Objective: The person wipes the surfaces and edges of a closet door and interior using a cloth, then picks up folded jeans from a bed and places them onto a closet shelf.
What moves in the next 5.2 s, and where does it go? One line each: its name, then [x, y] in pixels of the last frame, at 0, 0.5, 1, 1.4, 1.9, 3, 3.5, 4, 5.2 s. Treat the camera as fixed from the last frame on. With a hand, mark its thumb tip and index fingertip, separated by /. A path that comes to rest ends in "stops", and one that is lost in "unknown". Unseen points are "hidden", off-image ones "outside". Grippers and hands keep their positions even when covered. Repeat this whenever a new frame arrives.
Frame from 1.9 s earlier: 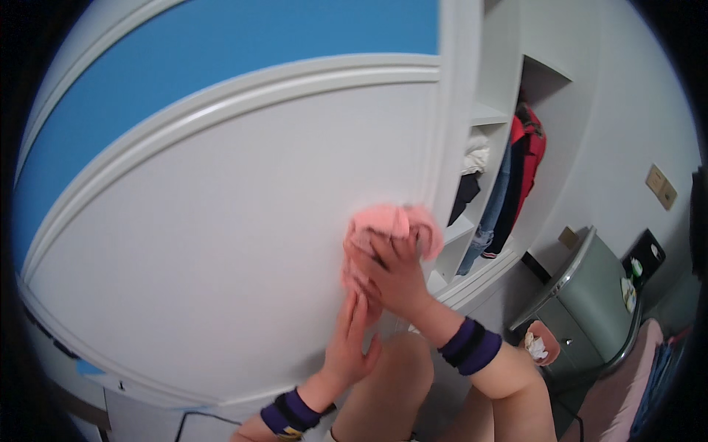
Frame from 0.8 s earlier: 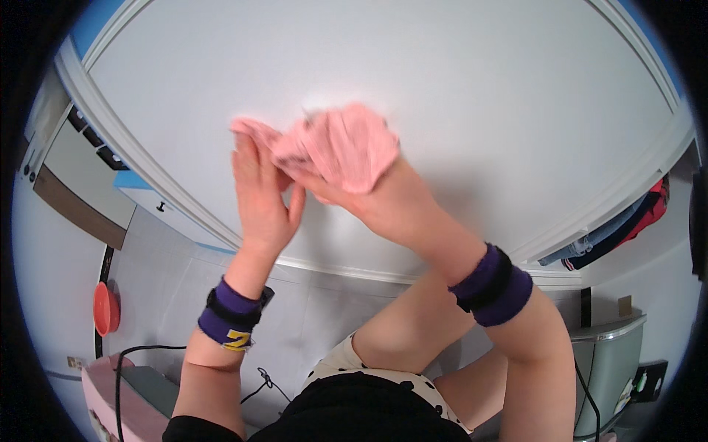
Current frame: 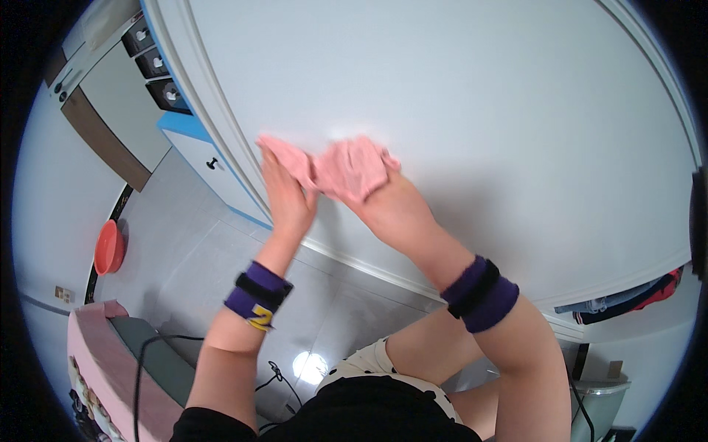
pink cleaning cloth: [336, 167] [382, 141] [334, 203] [350, 156] [392, 223] [364, 208] [368, 252] [360, 224] [378, 182]
left hand: [314, 178]/[275, 147] [342, 148]/[284, 112] [341, 199]/[281, 174] [336, 148]/[267, 115] [389, 222]/[330, 197] [361, 199]/[332, 180] [365, 240]/[365, 227] [361, 209]/[348, 200] [387, 169]/[305, 157]
right hand: [359, 202]/[347, 183] [386, 175]/[383, 147] [369, 231]/[356, 216] [377, 190]/[360, 165] [436, 254]/[423, 241] [406, 241]/[390, 230] [395, 275]/[389, 272] [389, 263]/[373, 254] [415, 237]/[395, 215]

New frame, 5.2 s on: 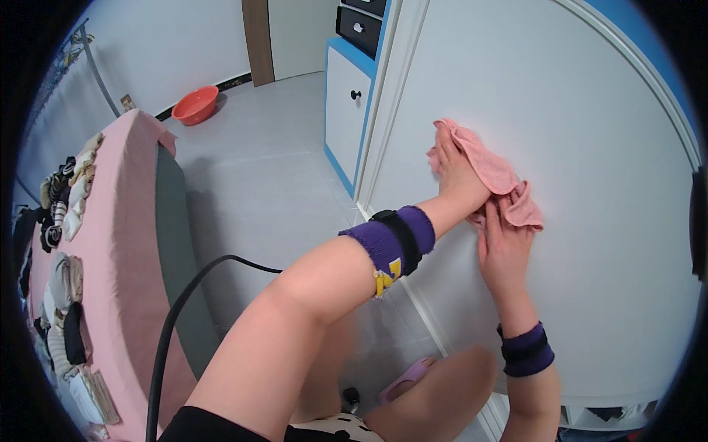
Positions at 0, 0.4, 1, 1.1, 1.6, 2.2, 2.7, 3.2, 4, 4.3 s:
pink cleaning cloth: [492, 171] [426, 146] [382, 199] [380, 205] [378, 212] [373, 216] [382, 235] [389, 274] [413, 302] [417, 313]
left hand: [502, 168]/[451, 125] [436, 140]/[401, 110] [381, 188]/[371, 182] [383, 196]/[376, 194] [367, 208]/[376, 214] [331, 237]/[326, 221] [353, 281]/[356, 263] [353, 317]/[355, 298] [371, 332]/[375, 311] [376, 351]/[380, 337]
right hand: [491, 232]/[492, 200] [424, 189]/[425, 173] [390, 222]/[388, 213] [387, 225]/[386, 217] [379, 227]/[375, 219] [377, 225]/[373, 220] [385, 247]/[380, 239] [398, 289]/[395, 273] [420, 319]/[422, 304] [422, 330]/[426, 313]

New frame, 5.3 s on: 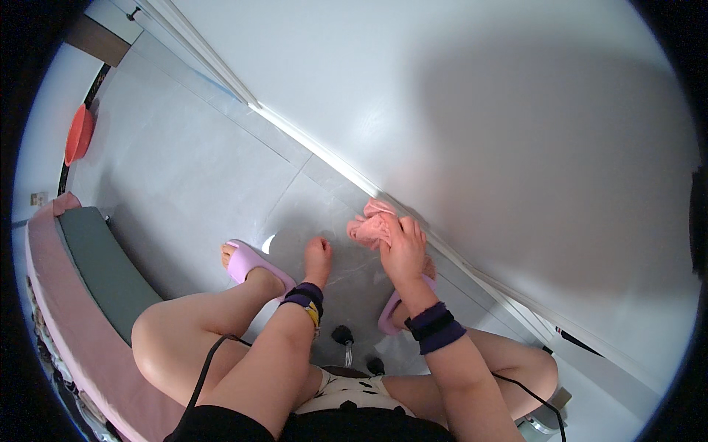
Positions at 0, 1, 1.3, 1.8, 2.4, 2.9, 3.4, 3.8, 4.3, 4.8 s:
pink cleaning cloth: [372, 224] [516, 322] [542, 372] [524, 441] outside outside [517, 440] [483, 424] [441, 406] [529, 377]
left hand: [330, 242]/[326, 241] [444, 269]/[442, 265] [508, 308]/[506, 305] [530, 376]/[529, 374] [486, 424]/[487, 423] [493, 421]/[496, 422] [507, 374]/[510, 372] [506, 319]/[511, 316] [432, 247]/[434, 242] [354, 223]/[352, 219]
right hand: [386, 243]/[386, 221] [516, 341]/[534, 320] [542, 393]/[559, 373] outside outside outside outside/[526, 439] [470, 436]/[489, 422] [437, 417]/[447, 405] [517, 403]/[534, 389]

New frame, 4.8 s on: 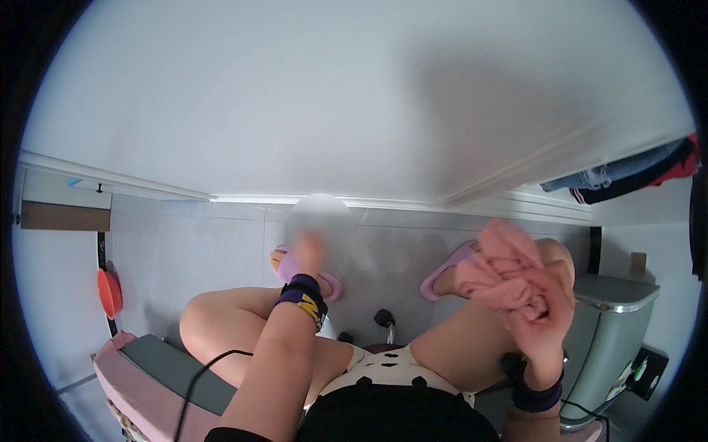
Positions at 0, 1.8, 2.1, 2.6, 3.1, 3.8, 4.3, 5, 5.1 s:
pink cleaning cloth: [504, 272] [452, 278] [473, 290] [521, 316] [539, 334] [507, 326] [528, 342] [564, 360] [579, 366]
left hand: [321, 236]/[319, 234] [331, 245]/[330, 246] [349, 237]/[350, 238] [494, 222]/[491, 219] [575, 275]/[573, 273] [562, 327]/[561, 324] [555, 318]/[554, 320] [579, 302]/[583, 304] [585, 295]/[586, 296]
right hand: [516, 311]/[518, 284] [471, 311]/[469, 285] [484, 322]/[492, 296] [519, 340]/[533, 325] [528, 360]/[543, 346] [489, 349]/[510, 333] [509, 361]/[527, 352] [552, 370]/[567, 362] [566, 376]/[580, 370]

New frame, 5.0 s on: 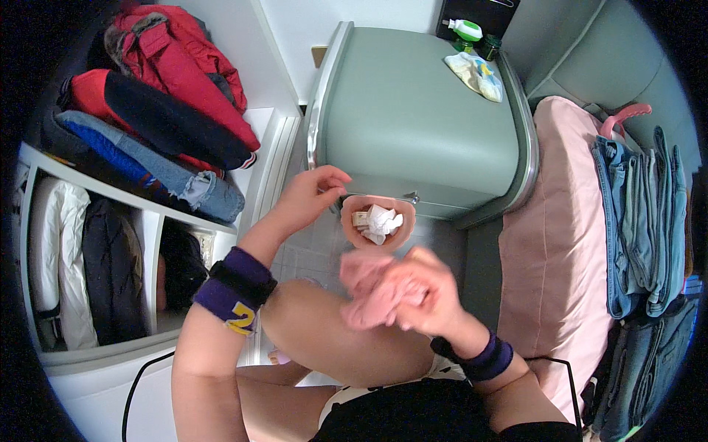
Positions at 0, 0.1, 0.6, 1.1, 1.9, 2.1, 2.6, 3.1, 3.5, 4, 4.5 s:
pink cleaning cloth: [378, 287] [399, 245] [294, 188] [139, 286] [169, 317] [182, 315] [243, 310] [253, 313] [265, 311] [218, 308] [228, 279]
left hand: [342, 194]/[348, 183] [329, 195]/[334, 186] [282, 192]/[279, 154] [161, 317]/[138, 299] [210, 360]/[189, 349] [222, 353]/[199, 341] [256, 343]/[251, 329] [271, 353]/[261, 333] [281, 340]/[269, 322] [243, 337]/[216, 330] [226, 299]/[214, 292]
right hand: [389, 308]/[386, 277] [410, 271]/[408, 237] [305, 199]/[300, 153] [159, 280]/[136, 250] [183, 330]/[167, 292] [195, 333]/[180, 300] [251, 335]/[242, 308] [253, 335]/[247, 314] [269, 316]/[264, 307] [235, 314]/[223, 300] [227, 263]/[214, 248]

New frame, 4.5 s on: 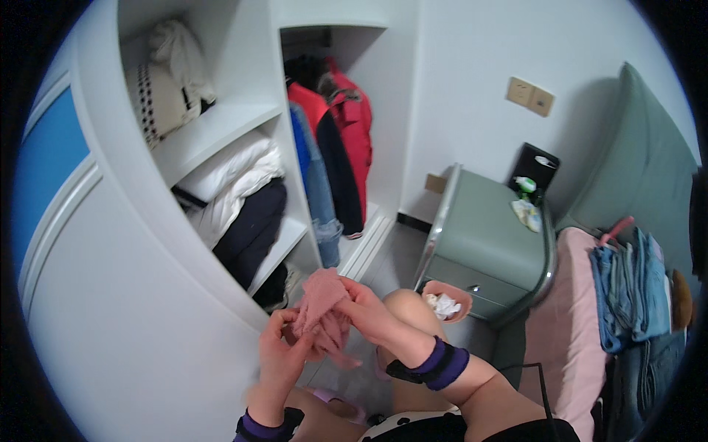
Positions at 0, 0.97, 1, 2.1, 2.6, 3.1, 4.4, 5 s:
pink cleaning cloth: [323, 313] [464, 245] [464, 243] [469, 226] stops
folded light blue jeans with pink patch: [650, 283] [650, 283] [650, 283] [650, 283] [650, 283] [668, 293] [651, 269] [584, 171]
left hand: [311, 328]/[302, 319] [437, 260]/[439, 239] [436, 259]/[437, 237] [425, 259]/[427, 247] [539, 301]/[533, 302] [622, 270]/[620, 253] [606, 260]/[598, 247] [523, 218]/[486, 202]
right hand: [329, 300]/[319, 286] [469, 254]/[476, 236] [465, 258]/[474, 236] [444, 250]/[444, 242] [572, 353]/[567, 348] [614, 366]/[625, 381] [622, 353]/[618, 363] [586, 289]/[584, 280]

